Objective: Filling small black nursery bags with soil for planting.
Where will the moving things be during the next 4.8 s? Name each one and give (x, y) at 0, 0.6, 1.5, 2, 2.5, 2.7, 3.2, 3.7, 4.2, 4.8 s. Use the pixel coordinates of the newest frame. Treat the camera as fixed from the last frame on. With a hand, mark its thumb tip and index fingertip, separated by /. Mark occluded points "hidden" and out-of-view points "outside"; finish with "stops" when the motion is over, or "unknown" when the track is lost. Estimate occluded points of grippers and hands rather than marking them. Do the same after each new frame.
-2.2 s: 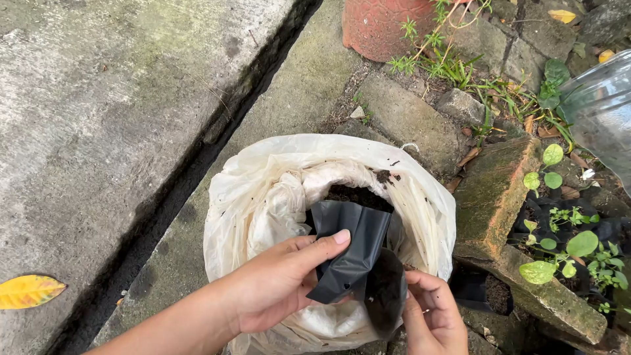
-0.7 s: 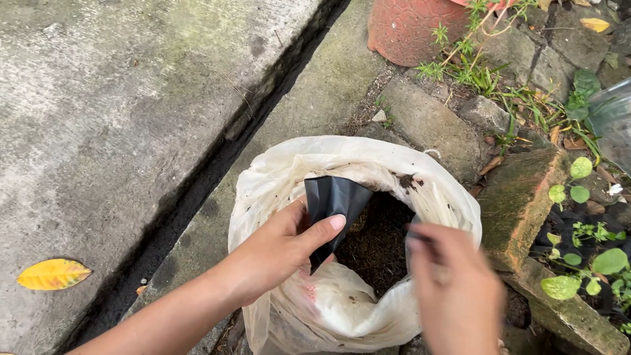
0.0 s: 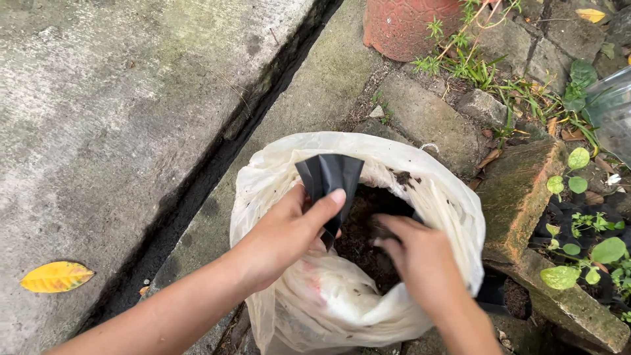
small black plastic nursery bag: (329, 189) (325, 185) (322, 187) (331, 192) (340, 202) (355, 227) (353, 239) (370, 242) (380, 214) (375, 219)
left hand: (340, 196)/(333, 198) (329, 189)/(332, 190) (328, 192)/(332, 202) (336, 212)/(336, 190) (339, 227)/(333, 207) (349, 257)/(346, 220) (342, 267)/(344, 222) (341, 262)/(354, 218) (346, 223)/(348, 217) (332, 234)/(346, 194)
right hand: (381, 244)/(375, 216) (347, 227)/(346, 200) (389, 233)/(392, 216) (365, 226)/(366, 217) (377, 274)/(397, 219) (374, 269)/(398, 212) (382, 252)/(382, 228) (408, 225)/(398, 231) (400, 230)/(393, 224) (397, 246)/(398, 241)

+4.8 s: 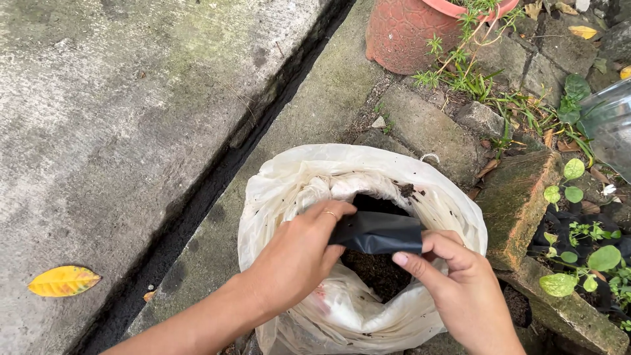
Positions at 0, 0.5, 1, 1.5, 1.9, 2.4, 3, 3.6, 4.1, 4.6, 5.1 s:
small black plastic nursery bag: (380, 234) (379, 254) (392, 253) (399, 252) (395, 251) (381, 247) (381, 244) (381, 250) (373, 259) (374, 249) (371, 247)
left hand: (337, 249)/(351, 210) (331, 260)/(359, 199) (353, 243)/(355, 193) (361, 240)/(373, 226) (352, 247)/(350, 241) (370, 277)/(376, 226) (359, 271)/(381, 221) (378, 292)/(404, 216) (371, 293)/(392, 228) (370, 292)/(376, 213) (367, 289)/(373, 210)
right hand: (401, 260)/(401, 255) (363, 282)/(362, 271) (399, 278)/(394, 254) (458, 234)/(411, 237) (429, 226)/(406, 224) (366, 289)/(368, 266) (362, 282)/(376, 254) (362, 303)/(380, 292) (376, 297)/(388, 260) (477, 218)/(463, 201) (382, 266)/(376, 228)

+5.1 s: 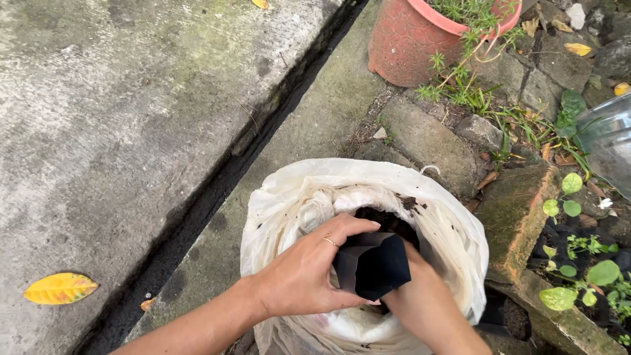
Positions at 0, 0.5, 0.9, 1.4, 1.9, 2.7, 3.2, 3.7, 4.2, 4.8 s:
small black plastic nursery bag: (373, 264) (375, 264) (384, 264) (383, 257) (413, 230) (374, 270) (368, 261) (369, 261) (371, 263) (388, 255)
left hand: (368, 306)/(375, 227) (374, 305)/(378, 230) (382, 307)/(386, 229) (393, 304)/(392, 223) (364, 224)/(384, 217) (358, 224)/(383, 240) (341, 219)/(370, 240) (351, 221)/(377, 242) (356, 227)/(380, 246) (369, 298)/(386, 250)
right hand: (382, 281)/(376, 242) (391, 289)/(392, 265) (442, 272)/(440, 241) (422, 273)/(421, 238) (425, 255)/(437, 247) (422, 300)/(415, 266) (372, 295)/(375, 258) (401, 286)/(409, 266) (411, 279)/(405, 244) (424, 278)/(421, 258)

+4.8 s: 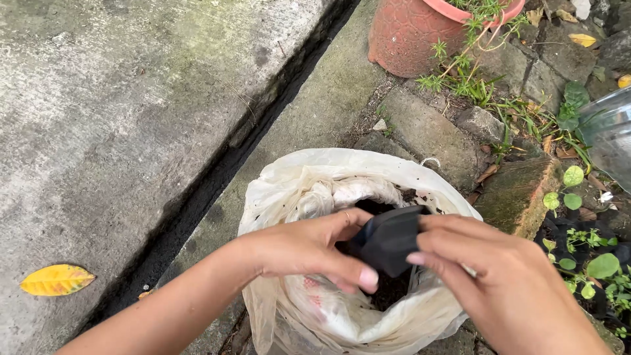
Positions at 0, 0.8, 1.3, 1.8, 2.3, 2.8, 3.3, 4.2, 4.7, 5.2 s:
small black plastic nursery bag: (388, 240) (379, 246) (372, 237) (374, 240) (378, 233) (378, 238) (391, 248) (379, 238) stops
left hand: (370, 281)/(386, 236) (355, 264)/(375, 213) (362, 266)/(370, 214) (375, 271)/(378, 220) (378, 266)/(376, 219) (375, 270)/(384, 217) (375, 268)/(392, 224) (369, 273)/(380, 213) (363, 273)/(376, 215) (368, 274)/(380, 215)
right hand: (424, 262)/(422, 243) (355, 281)/(356, 247) (387, 276)/(395, 261) (404, 249)/(406, 220) (428, 261)/(395, 223) (390, 284)/(382, 242) (413, 277)/(403, 260) (372, 294)/(381, 294) (440, 261)/(438, 237) (409, 270)/(407, 237)

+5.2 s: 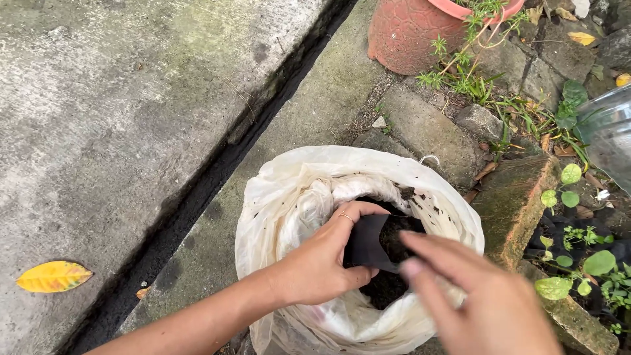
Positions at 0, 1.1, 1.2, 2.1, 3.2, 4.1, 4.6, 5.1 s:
left hand: (369, 275)/(382, 216) (366, 287)/(389, 219) (369, 285)/(387, 219) (362, 269)/(368, 213) (368, 269)/(369, 220) (374, 277)/(376, 229) (368, 275)/(374, 229) (374, 281)/(380, 230)
right hand: (410, 271)/(408, 238) (379, 270)/(380, 252) (366, 273)/(362, 252) (389, 282)/(389, 263) (388, 281)/(380, 243) (388, 268)/(398, 237) (383, 254)/(393, 234) (409, 243)/(410, 231)

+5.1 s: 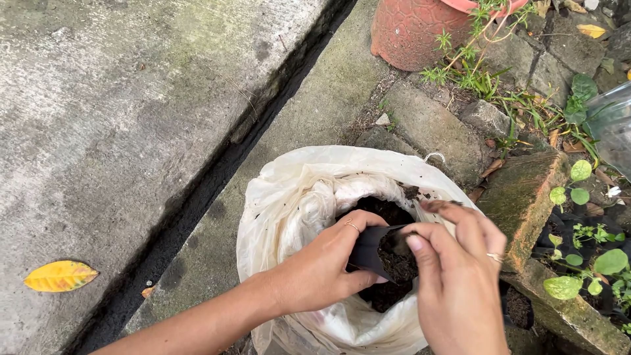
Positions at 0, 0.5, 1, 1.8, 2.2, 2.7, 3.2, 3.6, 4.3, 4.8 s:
small black plastic nursery bag: (385, 252) (388, 255) (386, 258) (372, 246) (371, 219) (371, 215) (367, 213) (369, 217) (368, 217) (375, 226)
left hand: (376, 282)/(381, 231) (389, 290)/(380, 232) (395, 312)/(389, 234) (381, 282)/(392, 210) (375, 254)/(370, 200) (375, 250)/(368, 192) (370, 245)/(364, 189) (372, 250)/(365, 193) (371, 250)/(364, 194) (382, 261)/(374, 199)
right hand: (411, 244)/(412, 232) (439, 285)/(411, 251) (431, 299)/(406, 263) (392, 268)/(381, 245) (396, 251)/(389, 246) (370, 266)/(373, 253) (394, 267)/(386, 269) (394, 262)/(391, 265) (442, 257)/(429, 249) (460, 248)/(446, 250)

